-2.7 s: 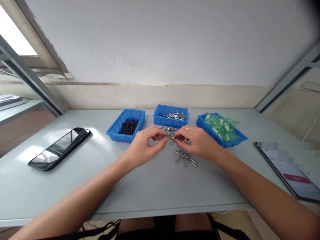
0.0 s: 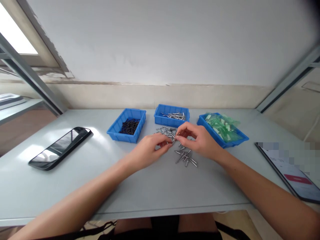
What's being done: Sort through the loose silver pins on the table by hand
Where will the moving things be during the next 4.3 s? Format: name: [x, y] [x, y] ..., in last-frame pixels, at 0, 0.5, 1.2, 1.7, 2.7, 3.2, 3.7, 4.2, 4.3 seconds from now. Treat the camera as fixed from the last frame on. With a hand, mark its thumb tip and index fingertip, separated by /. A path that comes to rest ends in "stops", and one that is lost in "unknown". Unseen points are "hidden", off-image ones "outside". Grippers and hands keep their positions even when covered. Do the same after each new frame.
silver pin: [175, 136] [174, 134] [169, 139] [173, 137] [171, 133] [168, 141] [167, 139] [169, 137] [168, 140]
left hand: [170, 145]/[172, 147] [169, 141]/[170, 143] [166, 139]/[167, 140] [167, 141]/[169, 143] [164, 135]/[166, 136] [167, 141]/[170, 142] [163, 139]/[167, 139] [162, 141]/[164, 143] [164, 144]/[166, 147]
right hand: [178, 139]/[177, 138] [180, 134]/[179, 134] [174, 147]/[174, 150] [180, 138]/[178, 139] [178, 136]/[176, 137] [171, 147]/[174, 151] [172, 143]/[171, 145] [176, 138]/[172, 139] [174, 140]/[171, 141]

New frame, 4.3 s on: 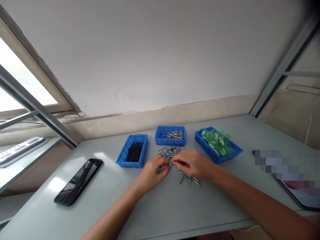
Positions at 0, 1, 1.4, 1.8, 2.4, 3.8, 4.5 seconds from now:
left hand: [168, 167]/[170, 170] [168, 163]/[169, 165] [166, 162]/[168, 162] [167, 160]/[168, 161] [170, 172]/[172, 171] [170, 173]/[172, 173] [170, 173]/[171, 173]
right hand: [175, 164]/[173, 165] [174, 168]/[175, 171] [177, 162]/[176, 163] [177, 167]/[175, 166] [182, 149]/[178, 146] [185, 171]/[182, 172] [184, 166]/[180, 167]

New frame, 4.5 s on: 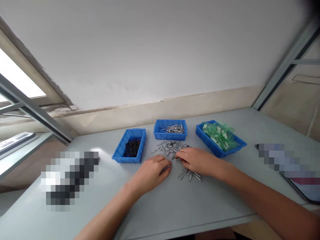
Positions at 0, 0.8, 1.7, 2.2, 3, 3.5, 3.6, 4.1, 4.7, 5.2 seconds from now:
silver pin: hidden [172, 156] [171, 159] [172, 155] [171, 155] [172, 162] [172, 161] [171, 158] [174, 163] [172, 157]
left hand: [169, 169]/[171, 169] [169, 162]/[172, 165] [167, 160]/[169, 160] [166, 159]/[169, 160] [166, 160]/[169, 160] [169, 164]/[170, 165] [169, 165]/[171, 165] [165, 160]/[168, 161] [172, 168]/[174, 169] [166, 160]/[168, 160]
right hand: [184, 161]/[179, 162] [175, 159]/[173, 157] [175, 162]/[176, 166] [178, 158]/[176, 157] [179, 158]/[175, 156] [174, 168]/[179, 172] [174, 168]/[179, 172] [177, 159]/[177, 159] [179, 166]/[175, 164] [178, 161]/[176, 159]

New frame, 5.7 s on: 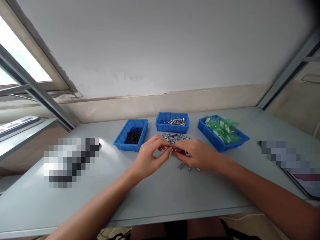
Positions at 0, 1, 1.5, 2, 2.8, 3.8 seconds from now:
left hand: [170, 149]/[171, 150] [169, 148]/[171, 150] [172, 158]/[175, 150] [170, 154]/[171, 156] [172, 150]/[175, 151] [171, 150]/[173, 150]
right hand: [176, 154]/[179, 157] [179, 153]/[177, 152] [184, 131]/[180, 127] [180, 142]/[175, 138] [177, 149]/[174, 148] [179, 149]/[176, 148]

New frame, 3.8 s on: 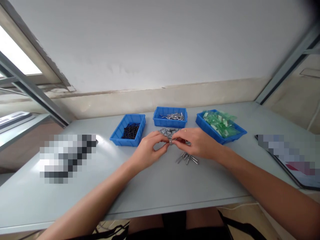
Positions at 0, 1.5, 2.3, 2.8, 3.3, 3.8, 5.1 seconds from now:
left hand: [168, 144]/[170, 144] [166, 143]/[168, 142] [166, 142]/[168, 142] [170, 144]/[172, 142] [168, 143]/[170, 144] [168, 151]/[169, 152] [169, 146]/[172, 145]
right hand: [176, 143]/[173, 142] [175, 142]/[175, 142] [176, 141]/[174, 139] [173, 145]/[176, 149] [173, 143]/[170, 137] [175, 149]/[169, 147] [175, 144]/[173, 143]

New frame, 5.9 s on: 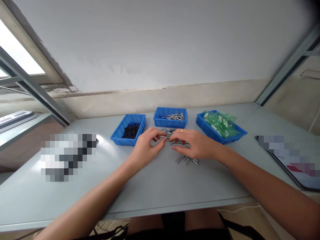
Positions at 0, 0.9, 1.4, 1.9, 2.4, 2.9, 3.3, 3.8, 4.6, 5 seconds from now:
left hand: [165, 140]/[167, 138] [173, 157]/[175, 158] [164, 143]/[165, 144] [169, 147]/[171, 148] [166, 141]/[168, 141] [166, 142]/[168, 143] [169, 148]/[170, 149] [166, 141]/[167, 140] [166, 142]/[168, 143] [169, 147]/[171, 148]
right hand: [174, 149]/[170, 145] [179, 131]/[175, 128] [176, 140]/[174, 141] [173, 145]/[171, 145] [174, 143]/[171, 142] [175, 142]/[174, 142] [173, 146]/[169, 144] [173, 142]/[171, 143] [175, 142]/[174, 142] [174, 146]/[170, 143]

